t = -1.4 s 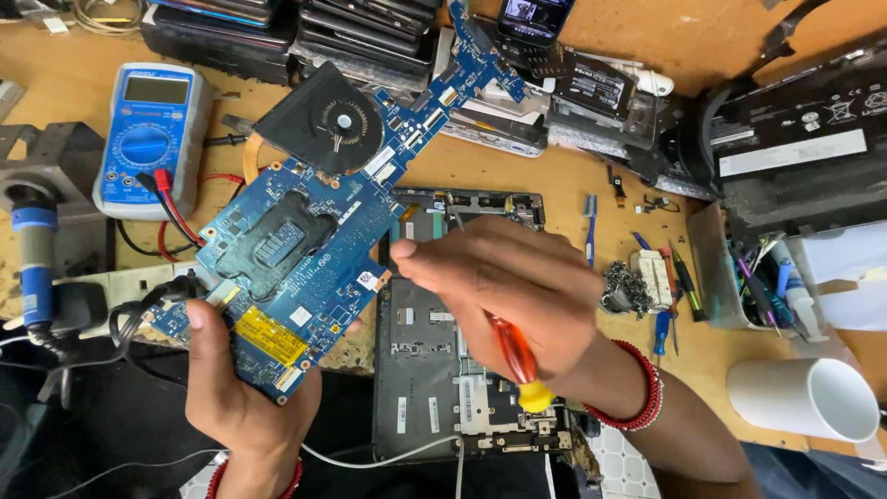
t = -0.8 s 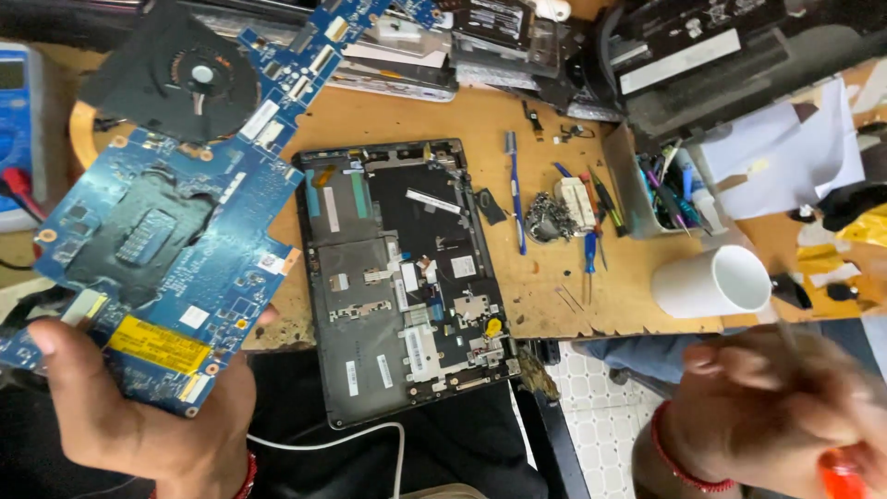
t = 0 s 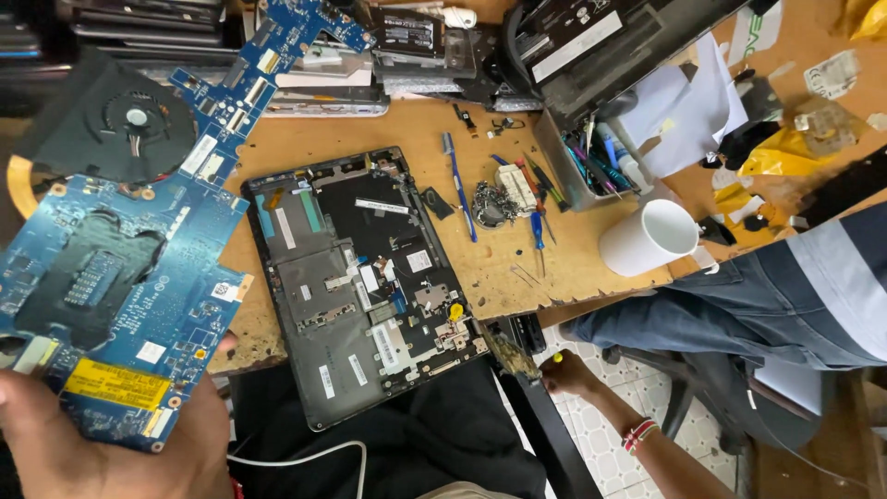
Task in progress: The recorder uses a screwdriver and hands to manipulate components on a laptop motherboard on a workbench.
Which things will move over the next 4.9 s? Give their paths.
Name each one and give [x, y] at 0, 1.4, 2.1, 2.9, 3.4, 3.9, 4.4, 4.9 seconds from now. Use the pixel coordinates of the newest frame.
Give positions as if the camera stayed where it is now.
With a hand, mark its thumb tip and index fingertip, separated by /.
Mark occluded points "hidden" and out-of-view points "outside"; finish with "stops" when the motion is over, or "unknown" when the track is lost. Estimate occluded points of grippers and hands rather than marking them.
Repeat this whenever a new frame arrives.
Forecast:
blue laptop motherboard with fan: [150, 222] [181, 214] [182, 197] [164, 200] [167, 202] [151, 210] [147, 209] [169, 208]
red and yellow screwdriver: [557, 358] [407, 344] [293, 286] [298, 278] [301, 276] [301, 277] [302, 285] [313, 253]
left hand: [50, 375]/[84, 315] [136, 363]/[153, 287] [216, 335]/[186, 291] [188, 341]/[170, 288] [188, 345]/[171, 292] [174, 345]/[164, 293] [166, 345]/[162, 293] [183, 342]/[169, 291]
right hand: [544, 376]/[546, 374] [375, 346]/[327, 225] [203, 291]/[194, 270] [215, 281]/[213, 255] [217, 280]/[218, 265] [217, 276]/[212, 258] [216, 281]/[211, 261] [230, 252]/[233, 225]

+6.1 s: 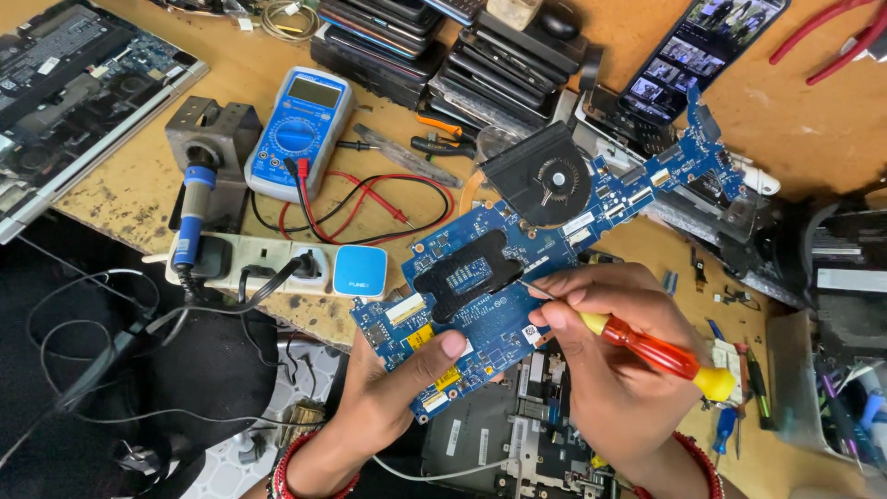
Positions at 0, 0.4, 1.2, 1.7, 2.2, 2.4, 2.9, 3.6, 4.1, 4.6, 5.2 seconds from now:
blue laptop motherboard with fan: [524, 252] [524, 253] [545, 271] [549, 275] [551, 279] [550, 280] [551, 278] [555, 282] [555, 280] [554, 279] [540, 262]
red and yellow screwdriver: [638, 342] [644, 339] [674, 344] [675, 349] [668, 362] [661, 362] [660, 355] [666, 360] [651, 371] [672, 359] [608, 401]
left hand: [461, 338]/[472, 290] [462, 342]/[474, 296] [465, 366]/[476, 314] [459, 364]/[472, 310] [456, 369]/[475, 311] [456, 368]/[477, 312] [461, 366]/[481, 308] [463, 370]/[482, 314] [464, 369]/[483, 306] [462, 369]/[484, 307] [450, 354]/[461, 289]
right hand: [550, 309]/[580, 292] [560, 305]/[585, 286] [599, 309]/[617, 304] [592, 319]/[615, 313] [583, 332]/[608, 325] [575, 333]/[606, 324] [584, 330]/[609, 318] [592, 326]/[616, 317] [571, 336]/[602, 331] [597, 320]/[623, 312] [530, 353]/[564, 345]

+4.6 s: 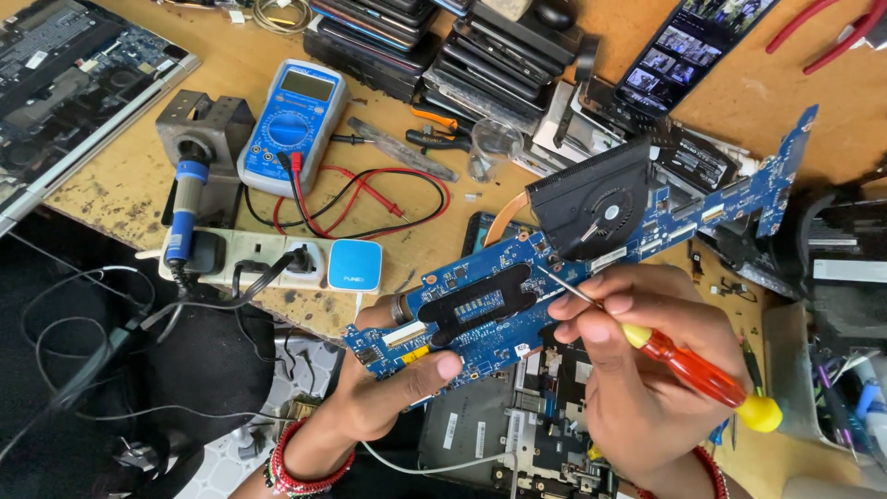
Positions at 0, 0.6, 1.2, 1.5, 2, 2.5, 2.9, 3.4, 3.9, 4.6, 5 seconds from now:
blue laptop motherboard with fan: [549, 273] [535, 255] [531, 252] [528, 251] [519, 253] [518, 256] [522, 256] [518, 254] [525, 258] [542, 259] [549, 269]
red and yellow screwdriver: [668, 353] [604, 397] [590, 394] [609, 376] [555, 368] [543, 356] [544, 352] [548, 358] [543, 358] [572, 343] [624, 336]
left hand: [456, 365]/[478, 302] [443, 350]/[455, 284] [447, 346]/[458, 290] [450, 346]/[465, 292] [469, 354]/[473, 304] [478, 358]/[482, 303] [478, 360]/[477, 303] [469, 353]/[475, 298] [479, 364]/[485, 306] [479, 361]/[488, 321] [463, 355]/[475, 303]
right hand: [592, 314]/[619, 306] [525, 349]/[559, 341] [509, 344]/[536, 337] [540, 321]/[558, 315] [500, 310]/[513, 292] [504, 304]/[514, 293] [500, 309]/[516, 295] [501, 301]/[510, 289] [505, 307]/[517, 300] [531, 287]/[553, 287] [581, 277]/[609, 277]

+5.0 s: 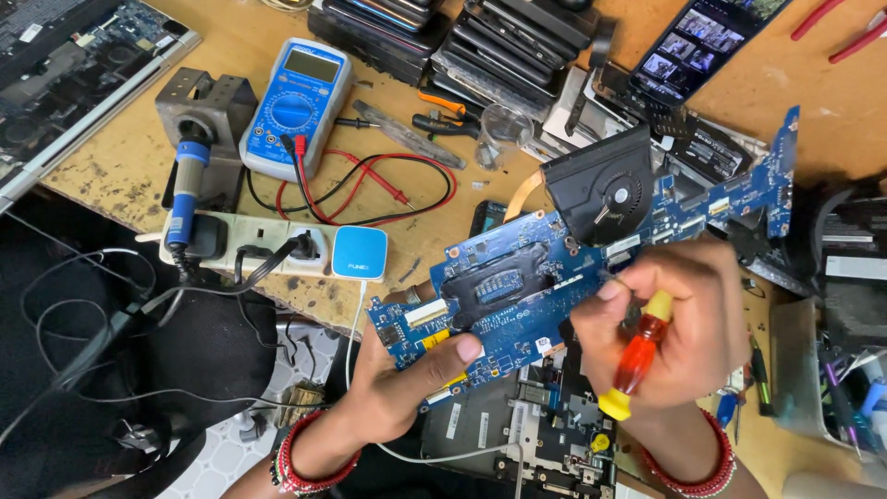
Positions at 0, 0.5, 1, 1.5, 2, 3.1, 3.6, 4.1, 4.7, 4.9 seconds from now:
blue laptop motherboard with fan: [568, 261] [571, 272] [569, 270] [566, 267] [561, 262] [518, 256] stops
red and yellow screwdriver: [646, 333] [672, 362] [670, 365] [666, 357] [669, 354] [670, 368] [678, 365] [677, 371] [675, 368] [668, 372]
left hand: [477, 346]/[490, 293] [456, 350]/[468, 287] [456, 348]/[469, 287] [453, 345]/[469, 283] [449, 342]/[457, 280] [436, 321]/[444, 271] [438, 316]/[439, 268] [437, 323]/[430, 272] [437, 320]/[429, 267] [435, 315]/[432, 265]
right hand: [603, 270]/[633, 271] [649, 289]/[676, 299] [656, 289]/[696, 295] [641, 264]/[647, 273] [651, 260]/[654, 242] [611, 275]/[636, 269] [619, 283]/[654, 281] [623, 290]/[658, 289] [607, 289]/[645, 290] [608, 281]/[638, 286]

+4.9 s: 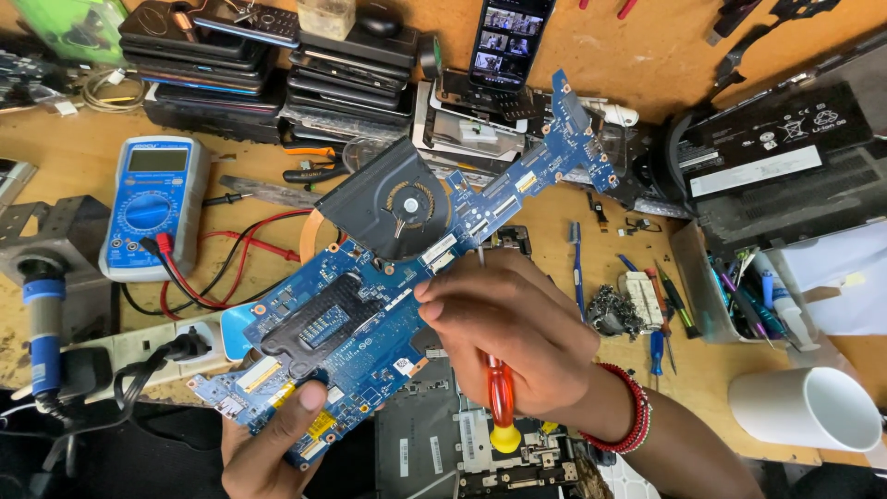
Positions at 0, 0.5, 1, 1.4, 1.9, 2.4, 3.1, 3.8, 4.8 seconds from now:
red and yellow screwdriver: [496, 367] [495, 364] [494, 365] [499, 373] [496, 362] [513, 356] [507, 367] [513, 376] outside
left hand: [309, 381]/[304, 327] [313, 385]/[300, 332] [309, 380]/[305, 331] [306, 383]/[302, 327] [306, 381]/[292, 331] [310, 384]/[301, 333] [318, 390]/[299, 340] [336, 390]/[325, 347] [332, 395]/[329, 365]
right hand: [428, 298]/[437, 300] [427, 293]/[435, 290] [419, 292]/[423, 287] [426, 303]/[419, 301] [440, 284]/[433, 279] [456, 284]/[456, 285] [436, 303]/[437, 303] [452, 305]/[446, 310] [774, 470]/[762, 474]

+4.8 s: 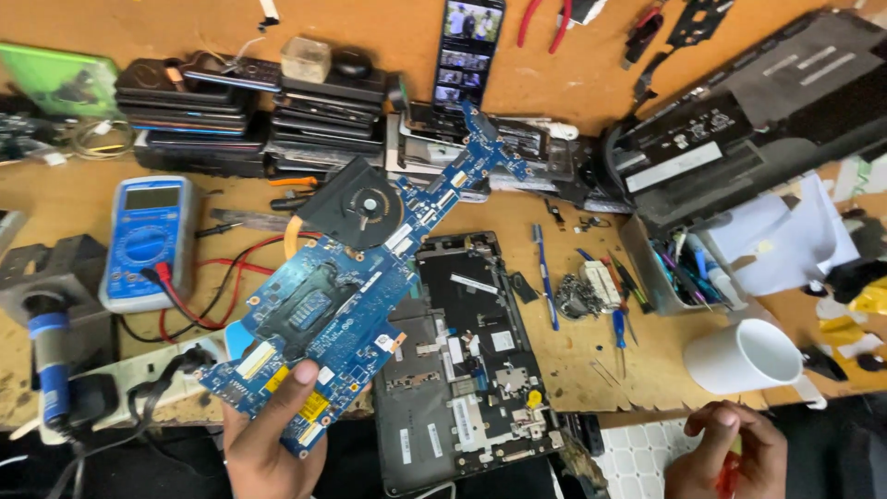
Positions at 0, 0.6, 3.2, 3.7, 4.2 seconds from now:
blue laptop motherboard with fan: [349, 277] [372, 283] [416, 281] [413, 282] [404, 280]
red and yellow screwdriver: [728, 469] [685, 479] hidden hidden [550, 423]
left hand: [320, 387]/[315, 357] [326, 395]/[334, 363] [362, 360]/[339, 324] [375, 384]/[354, 342] [346, 360]/[340, 321]
right hand: [723, 419]/[715, 424] [673, 451]/[672, 437] unknown

